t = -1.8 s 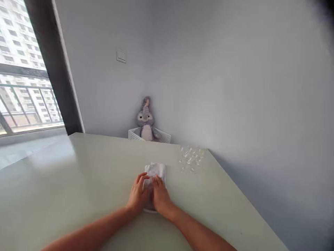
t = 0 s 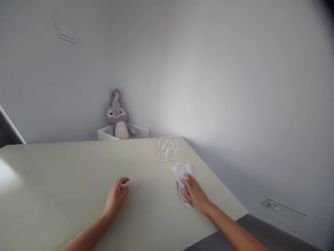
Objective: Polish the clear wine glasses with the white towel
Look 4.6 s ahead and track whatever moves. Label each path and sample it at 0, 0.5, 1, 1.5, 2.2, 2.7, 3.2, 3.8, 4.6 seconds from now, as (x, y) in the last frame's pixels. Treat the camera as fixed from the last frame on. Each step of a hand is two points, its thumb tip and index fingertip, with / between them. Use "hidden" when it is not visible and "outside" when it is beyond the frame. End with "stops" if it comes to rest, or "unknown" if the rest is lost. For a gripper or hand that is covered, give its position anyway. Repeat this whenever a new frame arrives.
white towel: (183, 181) (184, 148) (189, 149) (181, 182) (146, 210) (141, 210) stops
clear wine glass: hidden hidden hidden hidden (163, 154) (163, 156) (141, 159) (98, 157) (75, 154)
clear wine glass: hidden hidden hidden hidden hidden hidden (162, 148) (158, 151) (136, 159)
left hand: (126, 187)/(129, 182) (125, 188)/(128, 185) (126, 188)/(128, 186) (128, 188)/(131, 187) (126, 188)/(128, 176) (123, 185)/(125, 182) (140, 170)/(136, 161) (103, 160)/(103, 160) (130, 170)/(125, 161)
right hand: (182, 191)/(182, 181) (179, 150)/(180, 146) (183, 149)/(185, 147) (179, 191)/(179, 179) (153, 188)/(147, 189) (164, 160)/(165, 156) (157, 161)/(158, 154) (154, 154)/(154, 153) (154, 163)/(154, 160)

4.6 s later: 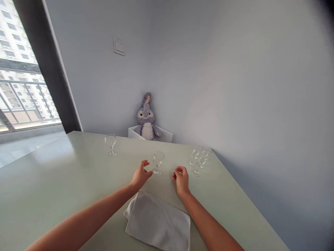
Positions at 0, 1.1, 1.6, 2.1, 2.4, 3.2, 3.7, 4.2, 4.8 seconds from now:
clear wine glass: (158, 162) (101, 153) stops
clear wine glass: (198, 165) (186, 167) (173, 171) (148, 174) (126, 172) (94, 162) stops
clear wine glass: hidden (190, 159) (190, 159) (192, 158) (188, 157) (167, 170) (133, 188) (126, 180) (71, 177)
clear wine glass: hidden (204, 157) (204, 157) (204, 157) (204, 157) (204, 157) (204, 157) (202, 158) (141, 166)
left hand: (151, 172)/(148, 162) (107, 157)/(107, 156) (124, 170)/(122, 162) (151, 180)/(149, 171) (132, 174)/(131, 171) (98, 170)/(93, 164) (136, 192)/(136, 178) (140, 183)/(140, 182) (98, 174)/(97, 174)
right hand: (176, 171)/(177, 169) (183, 171)/(184, 170) (170, 178)/(170, 172) (187, 163)/(190, 158) (183, 160)/(184, 158) (167, 174)/(167, 170) (186, 172)/(188, 169) (195, 162)/(196, 161) (142, 170)/(142, 168)

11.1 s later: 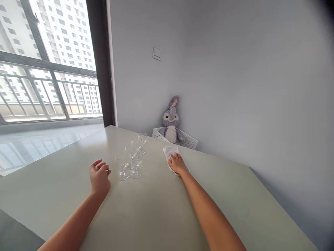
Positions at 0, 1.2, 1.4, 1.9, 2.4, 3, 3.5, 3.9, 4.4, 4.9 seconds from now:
white towel: (172, 155) (188, 198) (191, 185) (191, 193) (183, 218) (193, 212) (198, 217) (193, 217) (194, 212) (198, 188)
clear wine glass: (136, 165) (160, 168) (164, 168) (176, 177) (181, 189) (181, 192) (185, 194) (186, 194) (186, 192) (182, 189)
right hand: (169, 160)/(171, 154) (192, 186)/(187, 189) (202, 182)/(193, 178) (199, 191)/(192, 179) (184, 196)/(180, 198) (190, 203)/(189, 205) (198, 200)/(191, 204) (197, 195)/(190, 200) (196, 200)/(189, 200) (201, 195)/(194, 187)

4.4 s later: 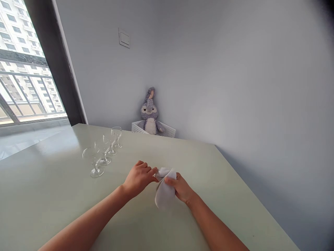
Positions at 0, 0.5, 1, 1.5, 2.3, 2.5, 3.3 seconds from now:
white towel: (165, 188) (170, 168) (163, 179) (153, 190) (162, 189) (160, 176) (168, 183)
clear wine glass: (159, 174) (155, 172) (159, 177) (167, 166) (154, 171) (153, 171) (150, 166)
left hand: (158, 179)/(158, 173) (152, 172)/(149, 179) (156, 181)/(155, 182) (161, 179)/(163, 168) (158, 170)/(152, 164) (152, 166)/(148, 166) (155, 173)/(150, 159)
right hand: (166, 178)/(162, 180) (172, 173)/(167, 168) (164, 174)/(161, 172) (165, 174)/(155, 171) (163, 178)/(161, 177) (165, 177)/(160, 170) (170, 167)/(162, 172)

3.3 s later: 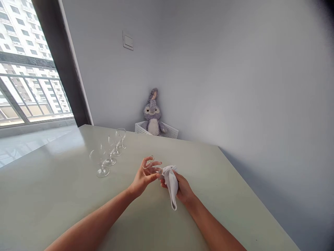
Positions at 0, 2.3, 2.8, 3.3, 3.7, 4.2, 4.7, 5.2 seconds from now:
white towel: (171, 183) (152, 200) (148, 201) (156, 190) (173, 169) (172, 167) (178, 165) (171, 170)
clear wine glass: (121, 138) (121, 138) (128, 141) (135, 144) (150, 156) (150, 157) (151, 158) (154, 160)
clear wine glass: (155, 169) (197, 150) stops
right hand: (173, 169)/(166, 173) (196, 170)/(197, 166) (144, 188)/(146, 175) (156, 172)/(157, 175) (181, 162)/(179, 163) (181, 157)/(176, 155) (189, 160)/(184, 156) (174, 162)/(171, 157)

